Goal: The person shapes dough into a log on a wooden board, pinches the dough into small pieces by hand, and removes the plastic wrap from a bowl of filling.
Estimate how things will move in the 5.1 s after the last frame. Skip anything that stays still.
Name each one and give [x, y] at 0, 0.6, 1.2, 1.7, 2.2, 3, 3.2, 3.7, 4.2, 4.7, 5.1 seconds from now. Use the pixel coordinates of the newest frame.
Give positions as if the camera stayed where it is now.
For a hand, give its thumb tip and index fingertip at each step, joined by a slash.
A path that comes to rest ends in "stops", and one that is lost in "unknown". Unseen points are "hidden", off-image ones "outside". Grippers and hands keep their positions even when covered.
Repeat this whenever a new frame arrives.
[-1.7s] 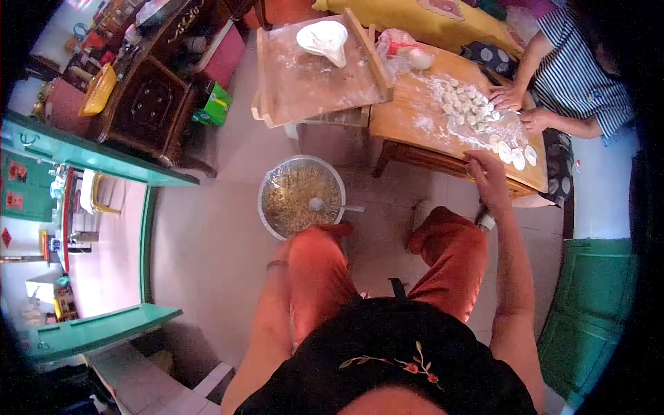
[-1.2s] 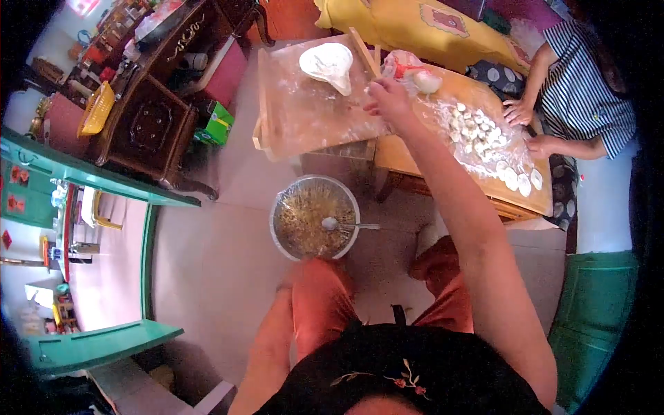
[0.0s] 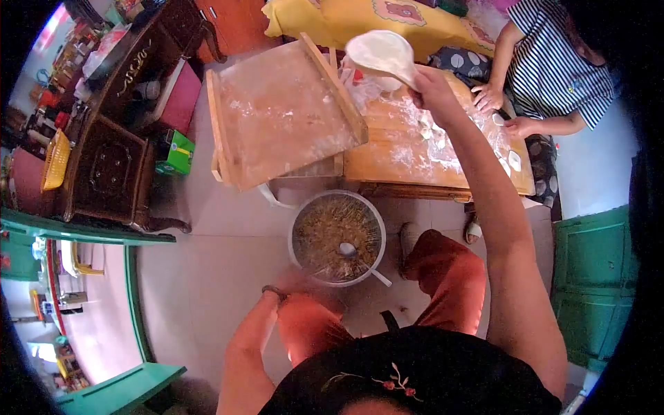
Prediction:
white flour scoop: [381, 55] [378, 90] stops
left hand: [311, 277]/[311, 273] [314, 273]/[308, 272] [216, 298]/[205, 277] [393, 260]/[380, 231] [336, 224]/[326, 209] [253, 193]/[259, 182] [254, 195]/[262, 185] [246, 200]/[249, 189] [257, 200]/[256, 191] [252, 202]/[254, 194] [253, 206]/[255, 198]
right hand: [411, 71]/[405, 85] [398, 107]/[392, 113] [413, 159]/[405, 150] [370, 223]/[350, 221] [401, 157]/[394, 156] [283, 165]/[280, 134] [297, 146]/[303, 121] [360, 85]/[362, 81] [373, 84]/[373, 83] [286, 58]/[285, 63] [233, 76]/[235, 78]

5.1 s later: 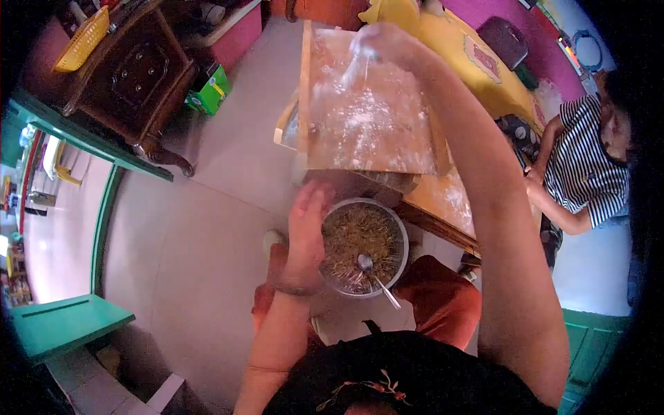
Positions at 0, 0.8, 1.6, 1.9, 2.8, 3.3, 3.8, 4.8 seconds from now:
right hand: [360, 43]/[358, 46] [428, 82]/[431, 84] [362, 51]/[374, 46] [348, 123]/[336, 95] [354, 58]/[357, 43] [341, 135]/[317, 109] [348, 53]/[352, 39] [376, 148]/[384, 120]

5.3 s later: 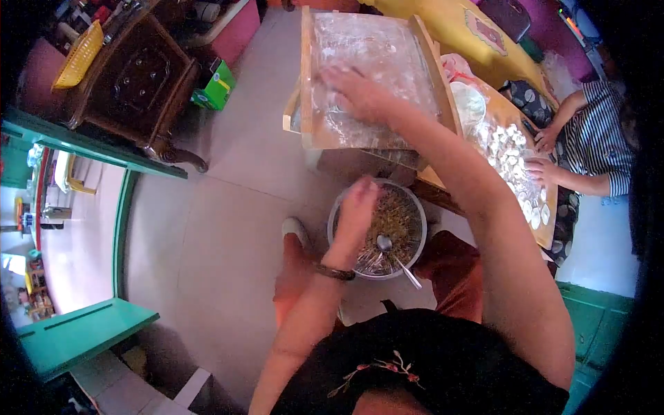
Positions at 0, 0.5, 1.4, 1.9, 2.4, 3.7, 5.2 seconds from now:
left hand: [370, 185]/[374, 179] [320, 158]/[340, 149] [359, 175]/[380, 175] [398, 225]/[418, 215] [389, 213]/[404, 198] [397, 65]/[405, 73] [324, 260]/[326, 256]
right hand: [337, 99]/[326, 72] [337, 136]/[318, 104] [387, 219]/[378, 200] [480, 246]/[458, 228] [486, 232]/[470, 219] [481, 181]/[471, 175] [433, 239]/[431, 237]

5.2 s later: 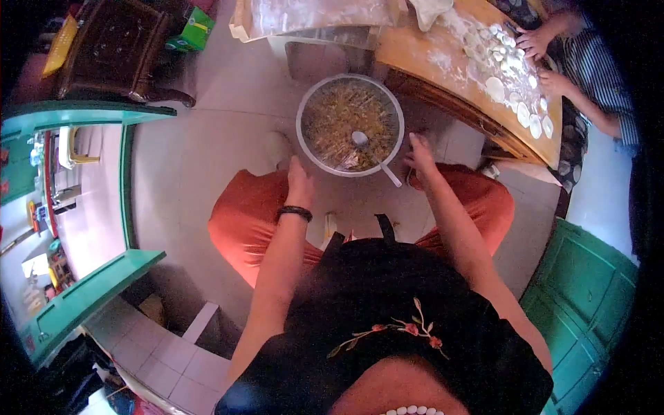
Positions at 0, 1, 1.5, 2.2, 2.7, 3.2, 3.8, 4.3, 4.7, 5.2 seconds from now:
metal bowl of filling: [350, 124] [350, 125] [349, 129] [362, 146] [376, 141] [380, 151] [375, 148] [375, 138] [369, 137] [353, 131]
clear plastic wrap: [350, 122] [344, 123] [343, 127] [356, 163] [355, 181] [370, 239] [427, 250] [419, 256] [404, 226] [371, 178]
left hand: [293, 157]/[299, 156] [302, 144]/[303, 139] [296, 147]/[299, 142] [308, 178]/[313, 170] [280, 191]/[286, 193] [309, 198]/[315, 194] [422, 225]/[425, 212] [381, 220]/[379, 212] [374, 237]/[374, 233] [311, 168]/[300, 159]
right hand: [412, 133]/[413, 134] [391, 142]/[388, 145] [392, 150]/[389, 148] [415, 177]/[407, 172] [415, 184]/[407, 178] [418, 187]/[412, 184] [411, 180]/[404, 173] [410, 172]/[404, 167] [403, 157]/[393, 151] [390, 153]/[388, 150]

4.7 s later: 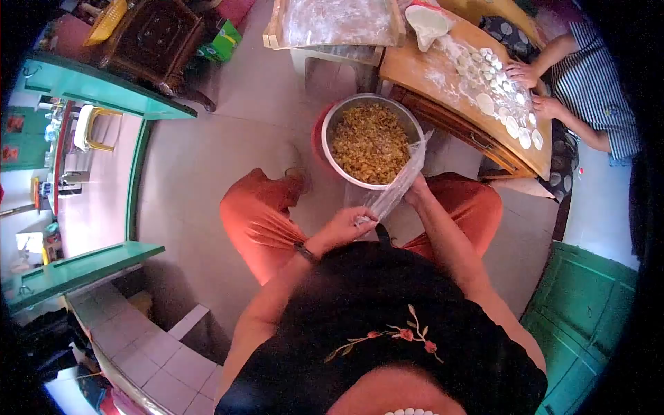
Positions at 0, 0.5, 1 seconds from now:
metal bowl of filling: [372, 141] [358, 135] [358, 135]
clear plastic wrap: [398, 185] [372, 161] [372, 157]
left hand: [373, 221]/[373, 219] [320, 160]/[311, 153] [326, 170]/[311, 157]

